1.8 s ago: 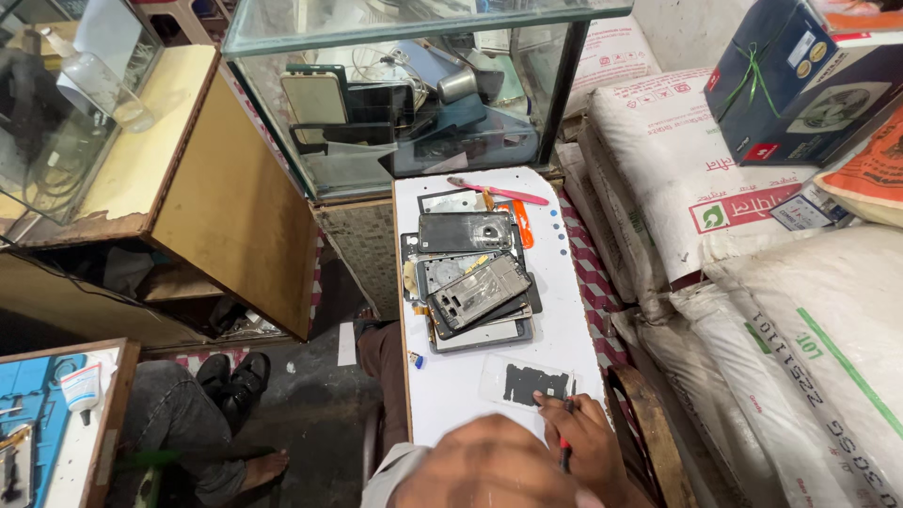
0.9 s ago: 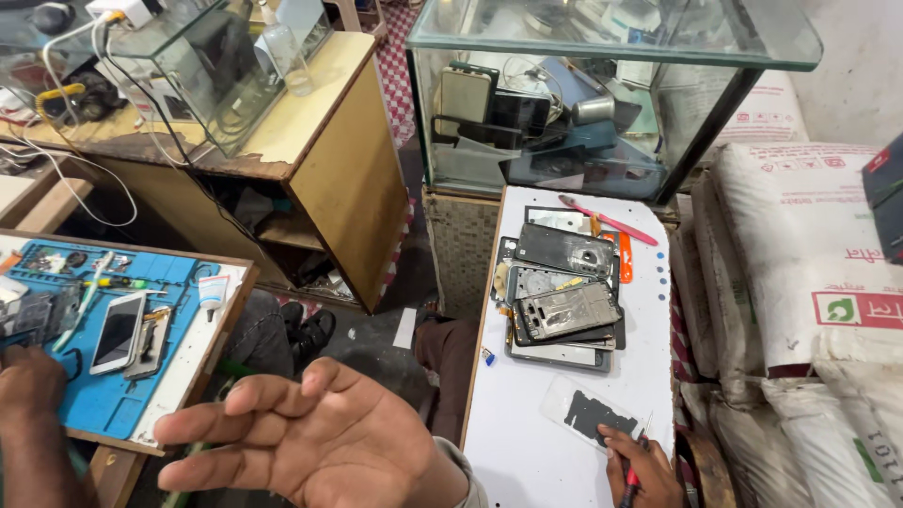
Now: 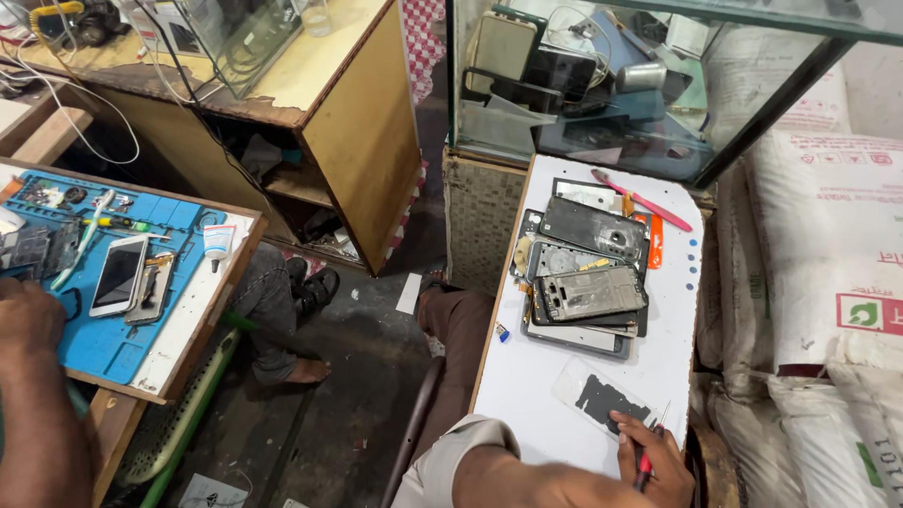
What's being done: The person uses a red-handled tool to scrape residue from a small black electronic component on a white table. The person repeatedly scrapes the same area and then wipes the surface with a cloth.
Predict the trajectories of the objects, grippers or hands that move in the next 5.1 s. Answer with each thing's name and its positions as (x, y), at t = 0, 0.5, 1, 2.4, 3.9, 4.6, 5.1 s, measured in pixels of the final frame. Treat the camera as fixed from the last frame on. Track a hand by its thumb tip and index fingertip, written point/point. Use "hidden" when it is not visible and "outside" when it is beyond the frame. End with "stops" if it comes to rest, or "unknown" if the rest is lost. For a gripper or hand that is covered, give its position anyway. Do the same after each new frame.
red and black handled scraper tool: (648, 459) (635, 461) (634, 466) (650, 477) (634, 470) (610, 467) (598, 448)
left hand: (51, 255)/(32, 260) outside (194, 457)/(191, 349) (573, 427)/(552, 416) (569, 439)/(560, 393) (567, 434)/(561, 385) (560, 435)/(567, 380)
right hand: (624, 430)/(623, 423) (617, 433)/(619, 425) (613, 445)/(615, 437) (635, 446)/(615, 430) (609, 434)/(615, 442) (591, 438)/(595, 423) (580, 425)/(593, 411)

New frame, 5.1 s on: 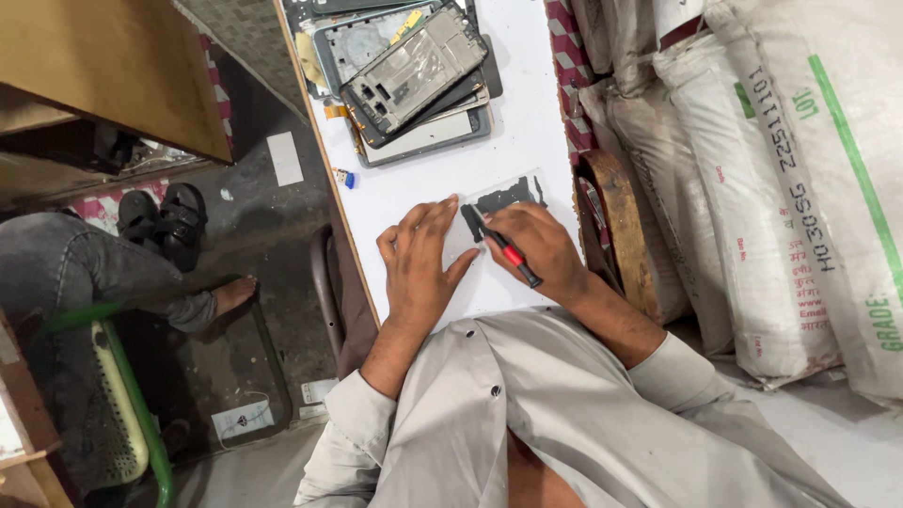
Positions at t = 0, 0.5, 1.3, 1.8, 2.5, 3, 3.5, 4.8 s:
red and black handled scraper tool: (509, 254) (520, 239) (530, 219) (537, 219) (545, 234) (549, 230) (544, 244) (540, 241)
clear phone back panel with black coating: (494, 207) (495, 212) (486, 212) (488, 215) (501, 228) (502, 205) (500, 216) (501, 214)
left hand: (477, 257)/(453, 203) (460, 250)/(459, 206) (473, 249)/(459, 203) (475, 246)/(465, 205) (456, 235)/(475, 197) (476, 226)/(468, 199) stops
right hand: (485, 241)/(489, 222) (495, 233)/(491, 218) (500, 222)/(494, 203) (508, 214)/(502, 197) (515, 230)/(508, 206) (519, 226)/(512, 212) (516, 242)/(512, 226) (512, 236)/(507, 222)

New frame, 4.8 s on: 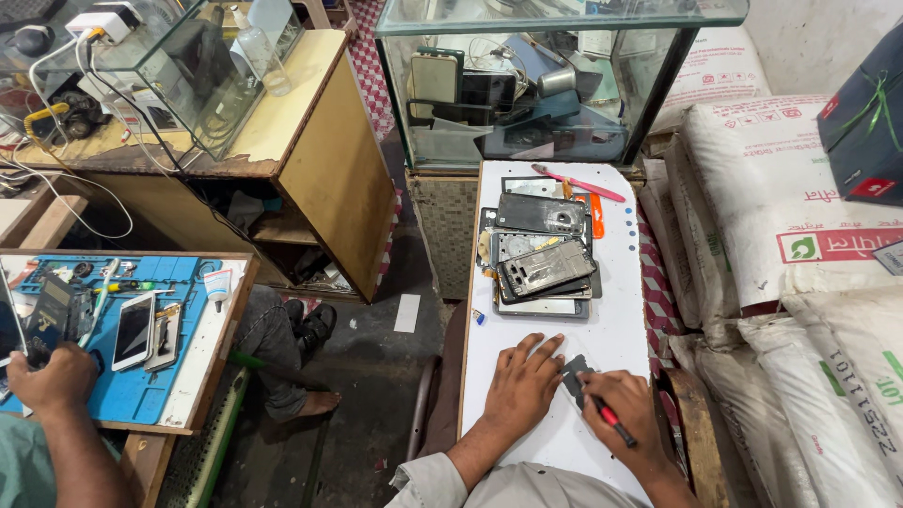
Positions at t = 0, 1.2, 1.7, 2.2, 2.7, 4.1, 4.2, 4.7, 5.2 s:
red and black handled scraper tool: (608, 415) (609, 407) (603, 416) (603, 418) (604, 417) (591, 419) stops
left hand: (560, 380)/(561, 361) (561, 382)/(560, 362) (557, 381)/(558, 362) (555, 385)/(558, 363) (550, 388)/(558, 364) (548, 385)/(557, 359) (551, 383)/(557, 360) (544, 381)/(558, 357) (537, 381)/(558, 358)
right hand: (586, 403)/(585, 389) (589, 397)/(587, 381) (582, 405)/(579, 391) (582, 403)/(583, 393) (583, 401)/(584, 388) (568, 403)/(570, 395) stops

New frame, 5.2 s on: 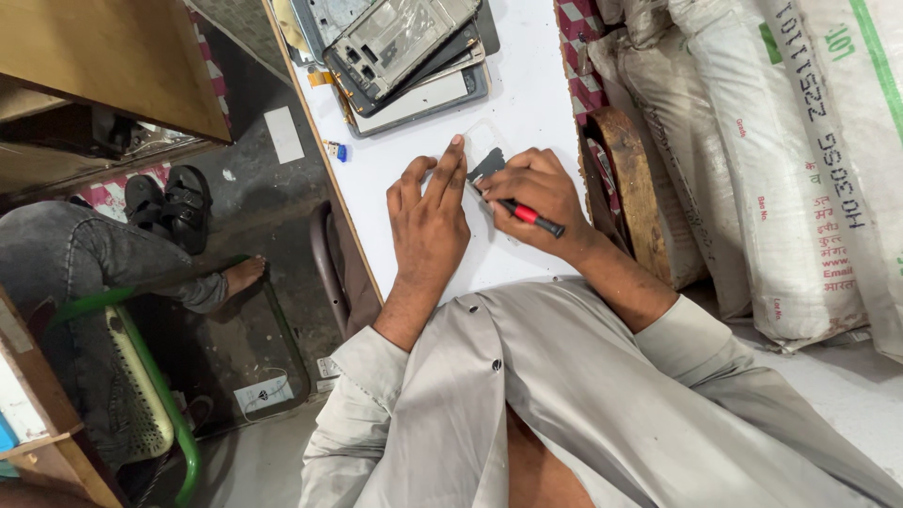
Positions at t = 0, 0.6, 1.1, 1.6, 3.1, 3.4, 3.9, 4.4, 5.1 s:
red and black handled scraper tool: (522, 213) (529, 209) (532, 214) (536, 201) (534, 201) (533, 197) (534, 198) (529, 210) (527, 207)
left hand: (448, 193)/(461, 155) (451, 196)/(464, 161) (487, 210)/(463, 164) (497, 218)/(462, 164) (491, 208)/(461, 166) stops
right hand: (494, 205)/(494, 197) (502, 205)/(502, 197) (507, 191)/(504, 179) (510, 185)/(509, 174) (504, 190)/(504, 181) (506, 185)/(505, 174) (507, 187)/(505, 176) (504, 194)/(497, 181) (493, 198)/(497, 189)

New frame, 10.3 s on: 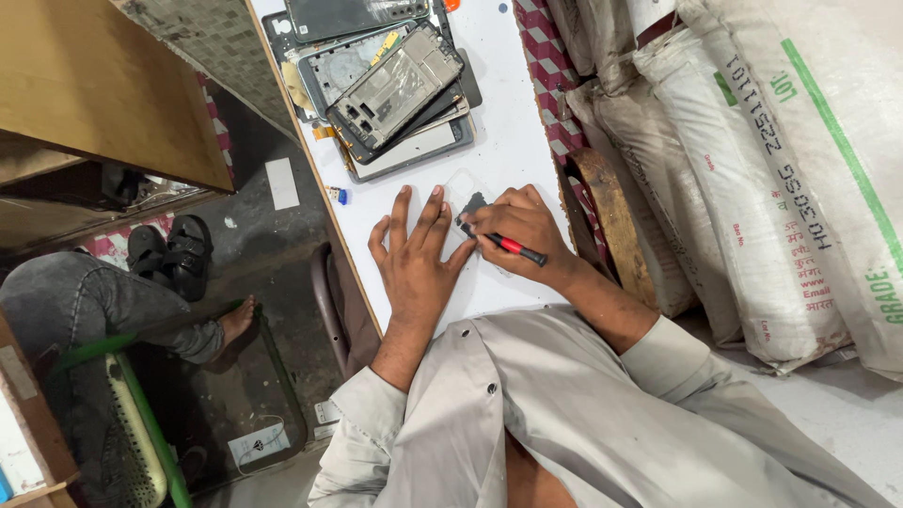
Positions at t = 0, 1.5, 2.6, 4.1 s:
left hand: (474, 247)/(447, 210) (473, 247)/(447, 210) (473, 245)/(430, 190) (474, 243)/(434, 187)

